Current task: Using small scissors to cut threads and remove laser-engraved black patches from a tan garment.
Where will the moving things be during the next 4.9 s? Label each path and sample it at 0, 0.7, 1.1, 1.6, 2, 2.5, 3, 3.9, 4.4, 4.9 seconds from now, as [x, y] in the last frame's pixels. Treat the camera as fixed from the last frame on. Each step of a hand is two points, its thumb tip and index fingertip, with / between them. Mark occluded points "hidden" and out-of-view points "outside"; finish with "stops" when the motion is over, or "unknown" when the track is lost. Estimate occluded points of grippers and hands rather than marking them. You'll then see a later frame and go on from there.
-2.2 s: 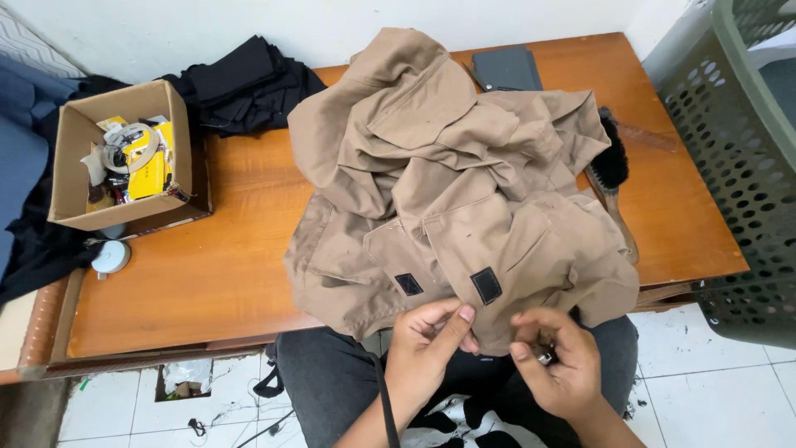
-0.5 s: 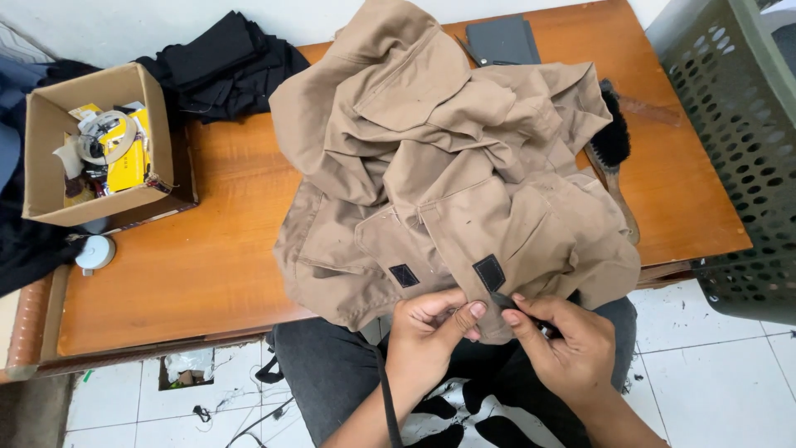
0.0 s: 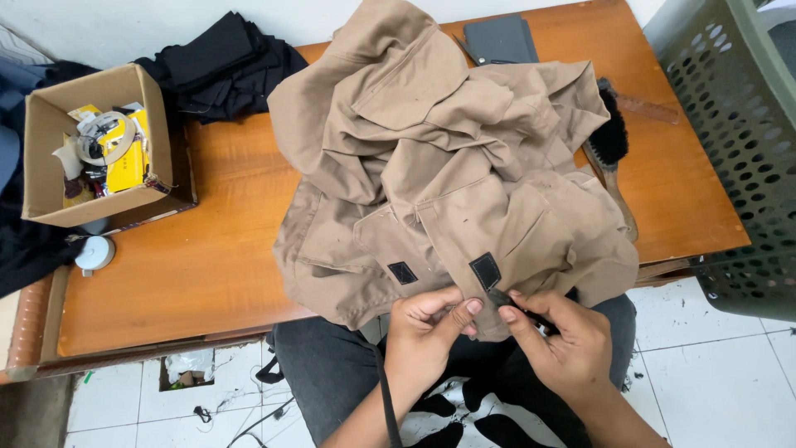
small black thread snips: [520, 311] [517, 311] [518, 315] [518, 319] [536, 318] [554, 369] [523, 320] [517, 328] [571, 324] [522, 318]
left hand: [479, 303]/[480, 314] [475, 302]/[476, 308] [473, 302]/[471, 317] [475, 304]/[478, 308] [474, 302]/[480, 322] [462, 297]/[462, 297] [463, 300]/[463, 300] [478, 305]/[480, 314] [461, 312]/[458, 313] [417, 260]/[411, 248]
right hand: [508, 310]/[521, 307] [503, 311]/[508, 307] [500, 309]/[513, 307] [503, 314]/[514, 313] [483, 311]/[505, 272] [528, 372]/[526, 381] [513, 321]/[510, 289] [516, 321]/[497, 316] [523, 313]/[531, 306] [472, 335]/[519, 271]

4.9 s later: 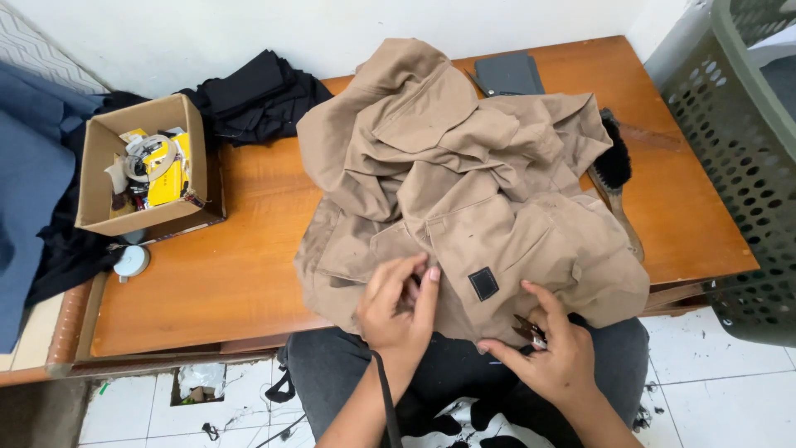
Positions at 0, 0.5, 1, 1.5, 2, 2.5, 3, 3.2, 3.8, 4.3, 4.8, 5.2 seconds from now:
small black thread snips: [531, 333] [556, 342] [647, 336] [615, 373] [493, 324] [490, 321] [488, 318] [495, 314] [537, 340] [510, 334] [492, 327] [503, 333]
left hand: [430, 270]/[425, 260] [421, 244]/[429, 242] [471, 299]/[477, 303] [463, 304]/[467, 318] [466, 314]/[471, 318] [466, 318]/[476, 329] [470, 317]/[479, 323] [473, 323]/[482, 330] [494, 326]/[483, 306] [480, 314]/[486, 327] [469, 325]/[476, 333] [480, 325]/[473, 313]
right hand: [482, 349]/[527, 288] [523, 334]/[536, 300] [612, 326]/[615, 307] [626, 365]/[577, 360] [503, 316]/[490, 346] [497, 316]/[483, 347] [497, 313]/[500, 347] [503, 313]/[480, 331] [546, 331]/[514, 357] [518, 328]/[501, 351] [493, 322]/[490, 352] [509, 326]/[498, 355]

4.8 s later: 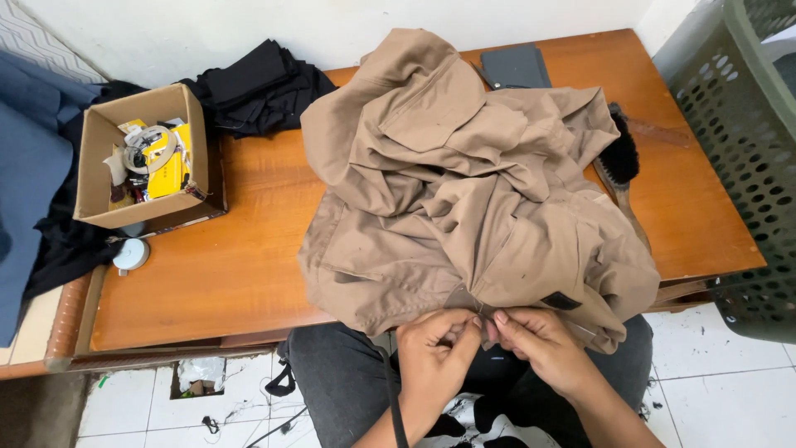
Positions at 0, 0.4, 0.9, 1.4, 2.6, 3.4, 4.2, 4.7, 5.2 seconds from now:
small black thread snips: [496, 321] [507, 327] [492, 318] [489, 315] [552, 366] [582, 348] [555, 314] [584, 301] [549, 302]
left hand: [475, 319]/[482, 327] [486, 319]/[479, 307] [474, 310]/[478, 311] [473, 311]/[477, 311] [465, 261]/[455, 291] [485, 291]/[477, 265] [501, 294]/[492, 266] [495, 281]/[502, 276] [502, 289]/[509, 284]
right hand: [497, 316]/[494, 346] [514, 320]/[502, 350] [503, 316]/[494, 344] [494, 314]/[483, 336] [510, 328]/[545, 357] [592, 376]/[569, 348] [512, 281]/[543, 300] [575, 328]/[570, 296] [534, 306]/[539, 290]

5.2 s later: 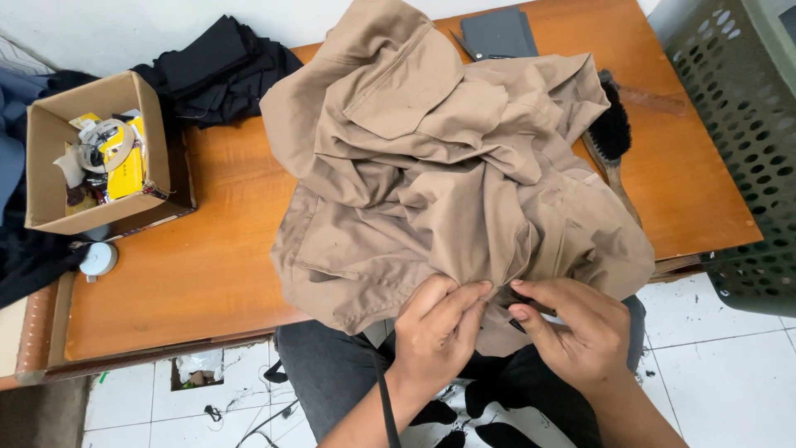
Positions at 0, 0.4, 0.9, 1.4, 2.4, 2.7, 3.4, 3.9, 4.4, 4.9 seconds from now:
tan garment with black patches: [455, 179] [455, 182] [455, 185] [448, 181] [442, 196] [443, 199] [443, 205] [444, 206] [444, 208] [441, 202]
small black thread snips: [529, 302] [512, 303] [525, 312] [661, 315] [580, 330] [570, 333] [570, 339] [565, 355] [578, 347] [568, 348]
left hand: [478, 290]/[486, 285] [481, 293]/[487, 288] [479, 296]/[485, 290] [371, 178]/[363, 163] [434, 376]/[416, 368] [410, 320]/[376, 290] [427, 346]/[416, 328] [396, 283]/[345, 242] [258, 265]/[242, 245] [365, 309]/[389, 273]
right hand: [513, 307]/[519, 289] [507, 308]/[516, 298] [513, 305]/[523, 301] [656, 321]/[634, 317] [540, 307]/[582, 335] [523, 306]/[562, 342] [528, 307]/[566, 348] [515, 326]/[560, 365] [533, 316]/[578, 358] [519, 322]/[563, 361]

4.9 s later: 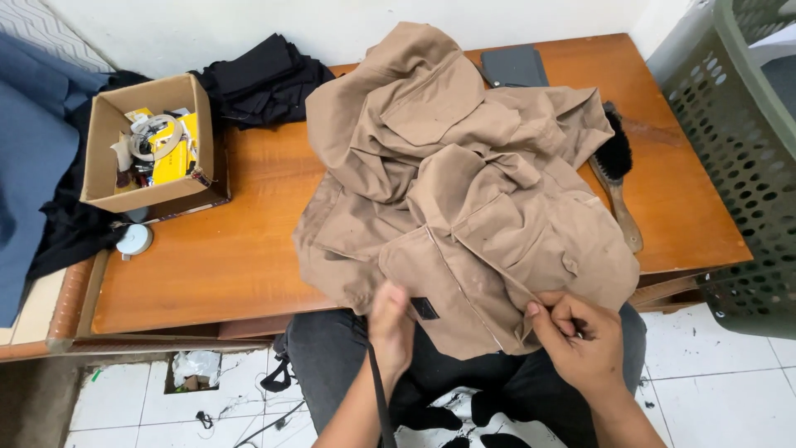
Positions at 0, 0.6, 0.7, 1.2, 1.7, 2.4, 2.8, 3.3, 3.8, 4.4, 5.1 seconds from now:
small black thread snips: [578, 330] [535, 393] [525, 395] [564, 372] [562, 410] [599, 388] [589, 415] [594, 383] [552, 398] [549, 399] [499, 378]
left hand: [390, 291]/[412, 263] [476, 339]/[475, 336] [478, 340]/[469, 352] [481, 342]/[472, 357] [506, 354]/[492, 331] [498, 351]/[489, 330] [512, 359]/[504, 349] [504, 363]/[469, 328] [486, 366]/[499, 371] [486, 360]/[490, 355] [482, 365]/[489, 366]
right hand: [533, 307]/[573, 341] [499, 340]/[527, 370] [511, 338]/[522, 363] [530, 339]/[556, 371] [544, 364]/[551, 394] [539, 371]/[592, 394] [541, 355]/[578, 408] [554, 350]/[587, 387] [502, 368]/[546, 402] [562, 388]/[541, 402] [501, 367]/[502, 400]

